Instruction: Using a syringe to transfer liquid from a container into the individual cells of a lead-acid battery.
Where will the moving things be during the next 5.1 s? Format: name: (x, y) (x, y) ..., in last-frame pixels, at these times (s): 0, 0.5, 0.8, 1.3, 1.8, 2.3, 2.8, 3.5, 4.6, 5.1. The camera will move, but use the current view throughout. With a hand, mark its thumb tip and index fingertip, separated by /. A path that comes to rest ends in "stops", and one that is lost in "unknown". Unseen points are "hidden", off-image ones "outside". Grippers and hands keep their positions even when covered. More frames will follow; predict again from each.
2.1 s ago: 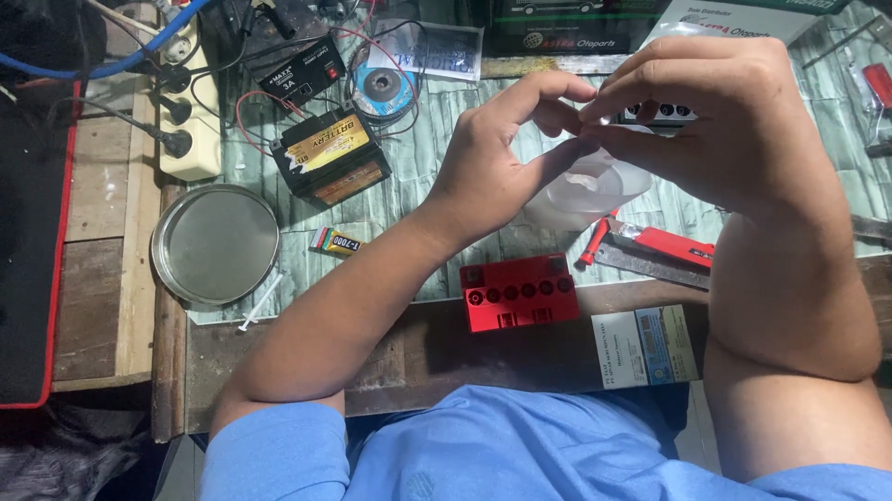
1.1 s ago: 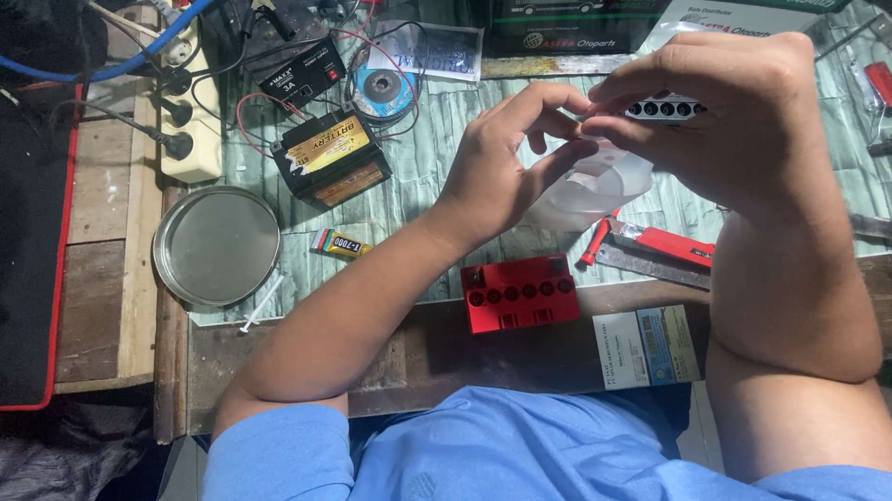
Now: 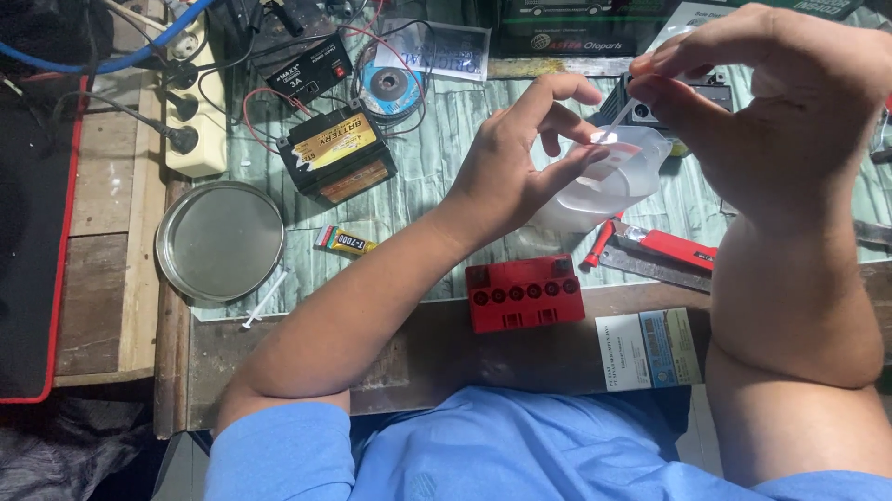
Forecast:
thin clear syringe with white plunger: (605, 138) (600, 116) (602, 112) (621, 101) (683, 88) (544, 271) (487, 290) (475, 293) (465, 283) (476, 289)
left hand: (608, 155)/(594, 103) (592, 131)/(582, 75) (593, 129)/(578, 71) (583, 124)/(583, 91) (568, 125)/(574, 107) (553, 125)/(561, 108) (558, 126)/(568, 112) (564, 133)/(575, 121) (470, 274)/(486, 275) (490, 308)/(489, 284)
right hand: (621, 73)/(663, 61) (614, 128)/(612, 11) (602, 136)/outside (611, 121)/(670, 14) (681, 74)/(711, 68) (565, 285)/(619, 198) (502, 305)/(513, 251) (495, 300)/(488, 259) (493, 318)/(468, 307) (513, 317)/(487, 299)

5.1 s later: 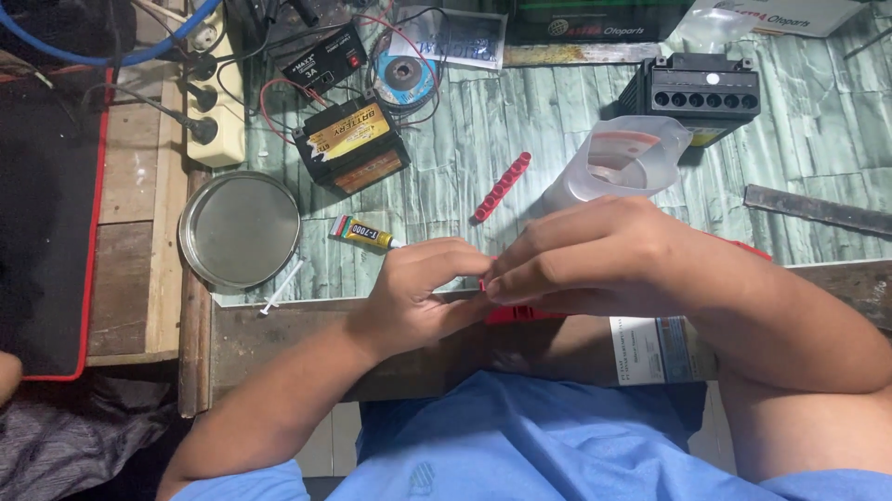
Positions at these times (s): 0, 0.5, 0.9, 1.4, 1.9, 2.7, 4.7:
thin clear syringe with white plunger: (485, 283) (698, 161) (670, 106) (644, 121) (639, 113) (647, 111) (733, 195)
left hand: (499, 301)/(499, 277) (688, 205)/(709, 156) (670, 128)/(684, 99) (640, 125)/(657, 105) (637, 128)/(646, 107) (648, 131)/(645, 115) (686, 202)/(694, 188)
right hand: (520, 311)/(495, 292) (698, 170)/(735, 151) (659, 99)/(687, 87) (637, 112)/(649, 111) (627, 118)/(660, 94) (644, 93)/(689, 61) (793, 243)/(804, 241)

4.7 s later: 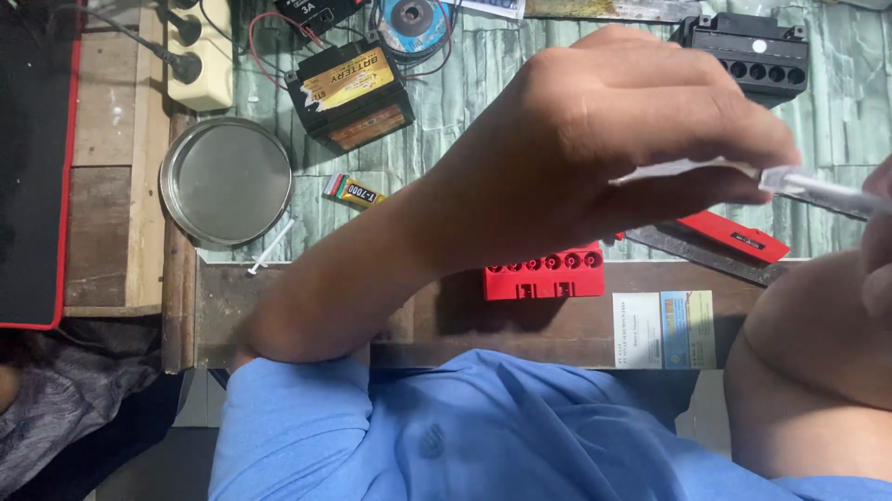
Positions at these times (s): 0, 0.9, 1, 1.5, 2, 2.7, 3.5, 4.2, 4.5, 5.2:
thin clear syringe with white plunger: (780, 181) (544, 267) (542, 268) (531, 259) (515, 259) (511, 257) (504, 250) (505, 244) (592, 194) (664, 91)
left hand: (765, 189)/(774, 172) (525, 261)/(516, 265) (537, 268)/(524, 265) (528, 266)/(506, 261) (519, 259)/(499, 262) (484, 245)/(486, 252) (507, 257)/(499, 254) (510, 252)/(502, 247) (634, 211)/(608, 184) (682, 100)/(680, 78)
right hand: (824, 237)/(835, 235) (612, 284)/(657, 279) (623, 290)/(647, 279) (593, 277)/(590, 257) (553, 272)/(577, 243) (525, 277)/(535, 256) (528, 279)/(509, 252) (526, 263)/(517, 236) (597, 199)/(611, 169) (667, 84)/(680, 77)

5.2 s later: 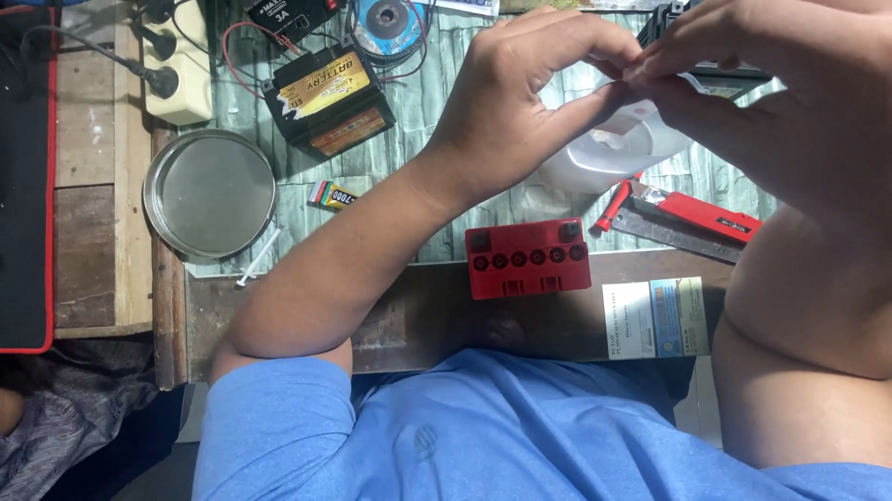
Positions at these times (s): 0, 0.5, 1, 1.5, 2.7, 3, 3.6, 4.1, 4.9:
thin clear syringe with white plunger: (627, 81) (633, 71) (637, 69) (636, 71) (638, 69) (643, 73) (708, 80) (689, 202) (499, 241)
left hand: (644, 89)/(639, 67) (643, 94)/(633, 72) (641, 95)/(630, 75) (637, 90)/(627, 77) (638, 88)/(629, 72) (635, 90)/(638, 70) (651, 110)/(656, 94) (586, 198)/(586, 202) (484, 244)/(467, 247)
right hand: (631, 73)/(642, 66) (627, 65)/(654, 51) (651, 40)/(685, 23) (678, 14)/(709, 12) (699, 4)/outside (692, 29)/(712, 12) (837, 52)/(819, 38) (816, 213)/(802, 194) (559, 247)/(582, 220)

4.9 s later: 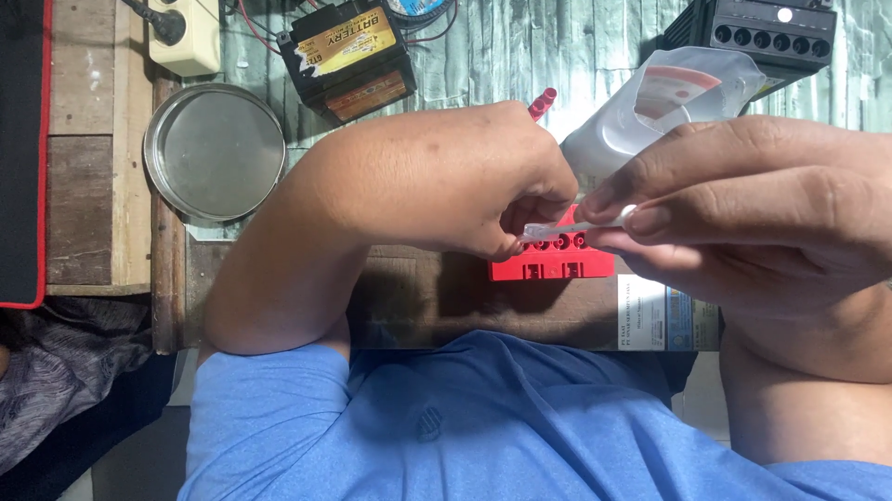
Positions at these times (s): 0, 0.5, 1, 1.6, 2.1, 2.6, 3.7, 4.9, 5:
thin clear syringe with white plunger: (541, 231) (541, 232) (528, 231) (525, 228) (514, 226) (517, 227) (735, 61) (693, 50) (695, 51)
left hand: (516, 233)/(501, 235) (513, 230)/(500, 231) (494, 230)/(506, 240) (498, 237)/(515, 236) (492, 229)/(496, 224) (502, 234)/(508, 233) (748, 93)/(754, 38) (714, 75)/(705, 28) (716, 74)/(701, 29)
right hand: (615, 243)/(648, 216) (622, 252)/(638, 218) (579, 255)/(572, 223) (558, 243)/(558, 230) (549, 258)/(536, 230) (550, 269)/(525, 234) (736, 61)/(759, 54) (675, 43)/(718, 26) (693, 27)/(724, 24)

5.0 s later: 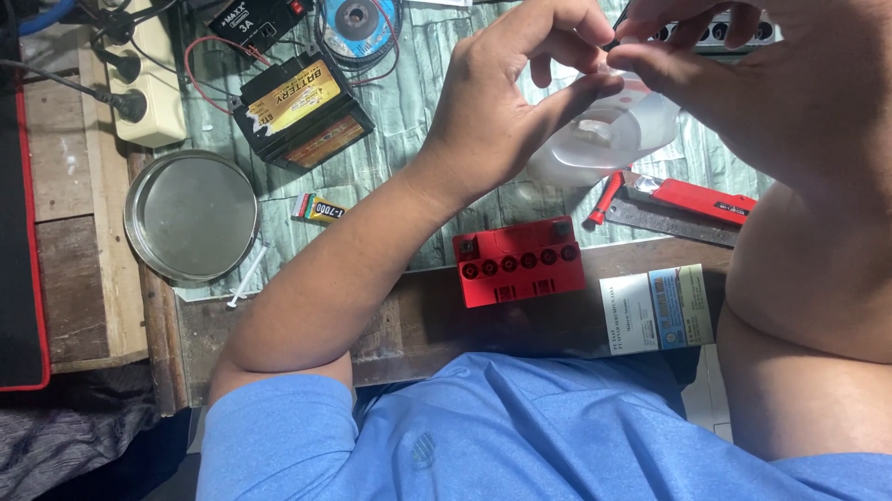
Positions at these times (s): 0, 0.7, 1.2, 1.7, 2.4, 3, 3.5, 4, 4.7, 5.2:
thin clear syringe with white plunger: (609, 63) (614, 70) (621, 74) (621, 89) (623, 89) (637, 180) (646, 246) (510, 265) (451, 282) (462, 279)
left hand: (625, 87)/(605, 45) (622, 90)/(597, 61) (630, 94)/(599, 67) (623, 105)/(610, 48) (626, 106)/(612, 4) (577, 72)/(564, 46) (559, 99)/(565, 74) (548, 105)/(563, 86) (562, 107)/(567, 86) (563, 106)/(568, 82)
right hand: (609, 36)/(636, 31) (642, 24)/(665, 30) (685, 41)/(664, 11) (711, 52)/(709, 59) (685, 23)/(625, 50) unknown

